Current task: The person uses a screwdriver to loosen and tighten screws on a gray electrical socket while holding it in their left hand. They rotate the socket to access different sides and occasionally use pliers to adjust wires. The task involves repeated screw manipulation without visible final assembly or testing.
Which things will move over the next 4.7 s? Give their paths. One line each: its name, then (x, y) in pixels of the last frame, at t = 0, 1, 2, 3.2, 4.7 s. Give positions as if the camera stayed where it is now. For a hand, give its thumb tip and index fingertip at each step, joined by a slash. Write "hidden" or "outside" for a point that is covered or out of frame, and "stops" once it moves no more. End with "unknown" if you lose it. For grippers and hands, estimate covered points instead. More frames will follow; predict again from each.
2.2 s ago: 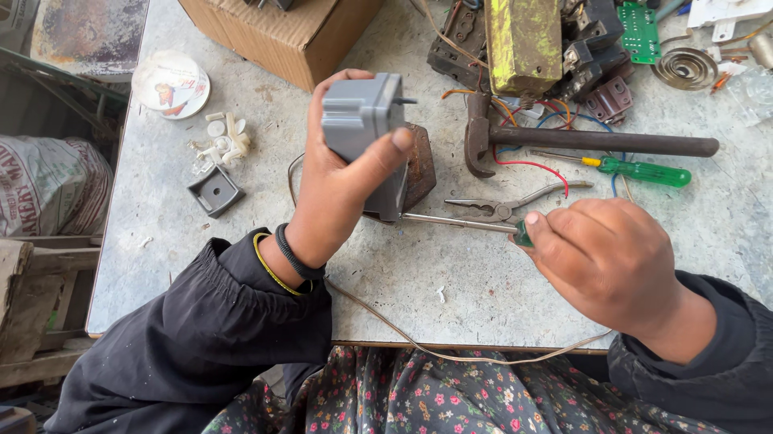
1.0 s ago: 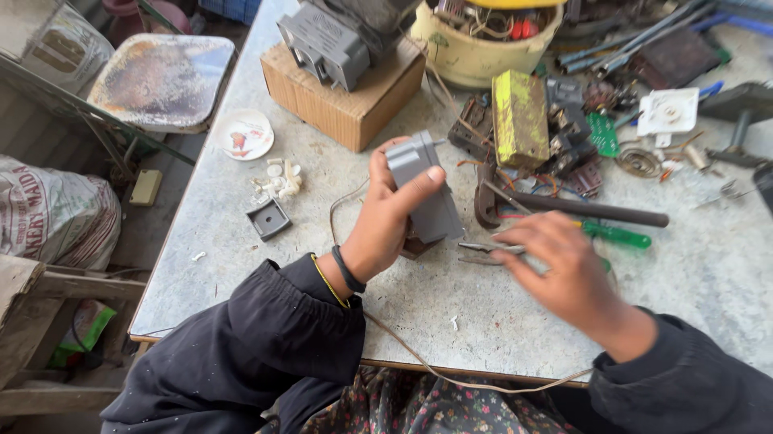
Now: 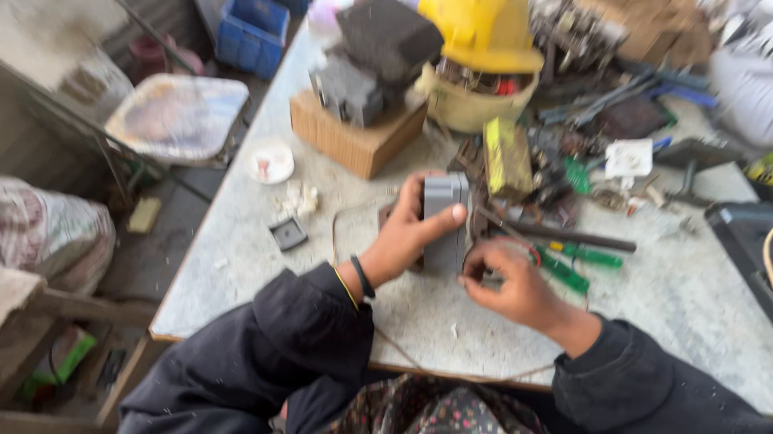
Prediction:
gray electrical socket box: (446, 222) (415, 210) (411, 216) (425, 219) (417, 219)
small green screwdriver with yellow collar: (565, 248) (556, 258) (486, 309) (479, 303) (482, 299)
left hand: (457, 212)/(446, 178) (409, 172)/(427, 187) (417, 194)/(417, 177) (449, 229)/(429, 191) (435, 212)/(419, 183)
right hand: (462, 283)/(472, 276) (559, 252)/(561, 248) (512, 326)/(492, 309) (495, 313)/(475, 298) (492, 313)/(476, 295)

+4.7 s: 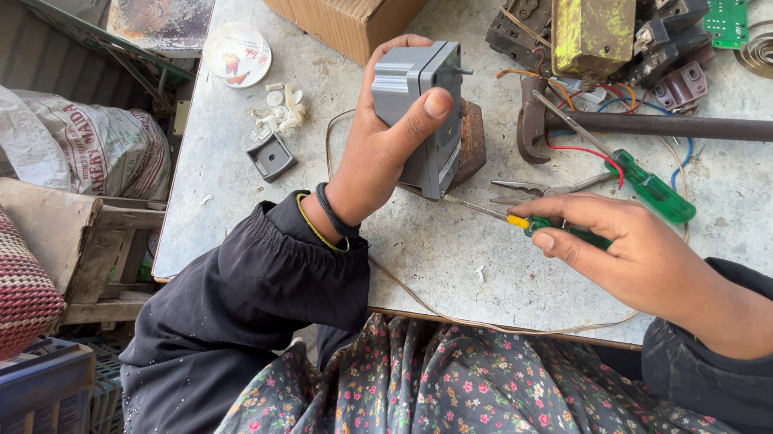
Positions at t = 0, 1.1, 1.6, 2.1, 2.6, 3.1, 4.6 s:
gray electrical socket box: (420, 115) (436, 124) (435, 119) (431, 111) (423, 112) (433, 119) (436, 120)
small green screwdriver with yellow collar: (527, 223) (518, 229) (525, 230) (544, 210) (523, 223) (514, 226) (523, 224)
left hand: (441, 103)/(426, 47) (469, 133)/(440, 68) (467, 119)/(438, 66) (452, 110)/(419, 55) (450, 118)/(421, 63) (472, 129)/(439, 70) (477, 137)/(440, 74)
right hand: (540, 242)/(521, 213) (523, 253)/(513, 220) (530, 247)/(515, 218) (550, 239)/(526, 197) (533, 243)/(514, 211) (529, 253)/(509, 217) (537, 249)/(531, 219)

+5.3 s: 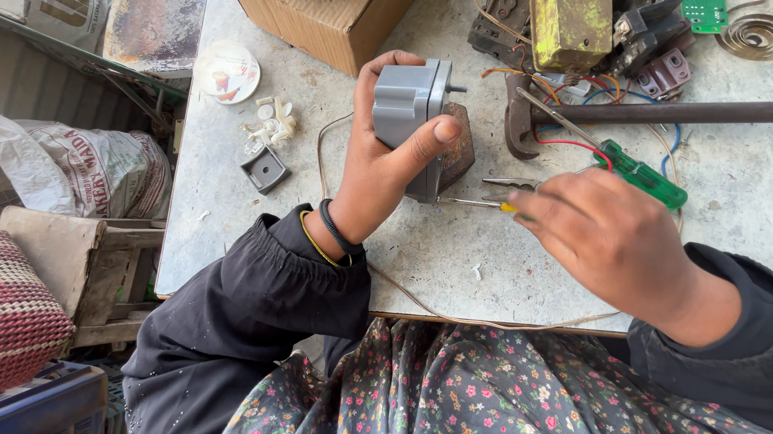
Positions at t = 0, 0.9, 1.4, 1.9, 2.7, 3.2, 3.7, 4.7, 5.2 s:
small green screwdriver with yellow collar: (513, 209) (529, 216) (525, 224) (521, 226) (521, 224) (517, 223) (520, 214) (522, 218) (526, 194)
right hand: (531, 228)/(515, 200) (548, 228)/(544, 231) (541, 219)/(526, 248) (537, 219)/(524, 250) (536, 219)/(524, 250) (533, 220)/(519, 249) (527, 237)/(532, 205) (524, 237)/(517, 204) (533, 221)/(531, 185)

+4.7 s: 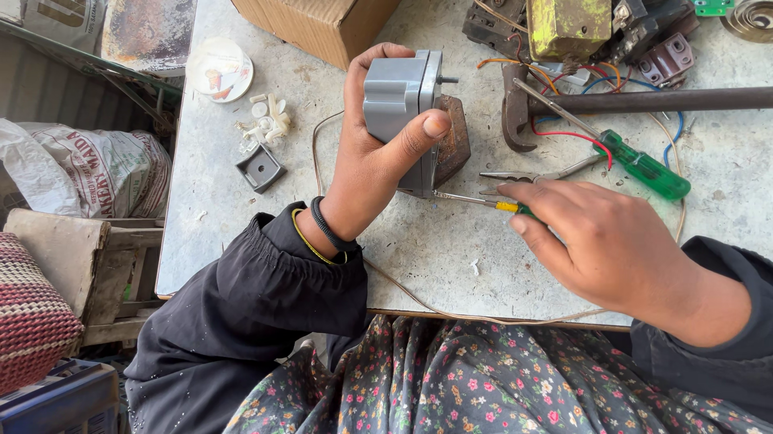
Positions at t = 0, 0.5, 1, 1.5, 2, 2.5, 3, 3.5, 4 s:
gray electrical socket box: (403, 116) (406, 115) (447, 141) (456, 144) (457, 148) (404, 108) (371, 103) (388, 111) (390, 104)
small green screwdriver with yellow collar: (516, 209) (519, 185) (535, 217) (520, 236) (504, 261) (525, 196) (510, 206) (510, 212) (517, 203)
left hand: (442, 124)/(404, 67) (440, 120)/(402, 64) (447, 133)/(433, 76) (462, 135)/(452, 83) (457, 130)/(457, 82) (376, 76)/(398, 35) (335, 56)/(372, 28) (372, 78)/(387, 34) (378, 76)/(387, 35)
right hand: (517, 228)/(510, 194) (527, 212)/(524, 175) (495, 230)/(508, 206) (502, 244)/(500, 217) (499, 255)/(488, 225) (523, 219)/(518, 186) (532, 226)/(501, 196) (526, 230)/(494, 204) (523, 221)/(506, 182)

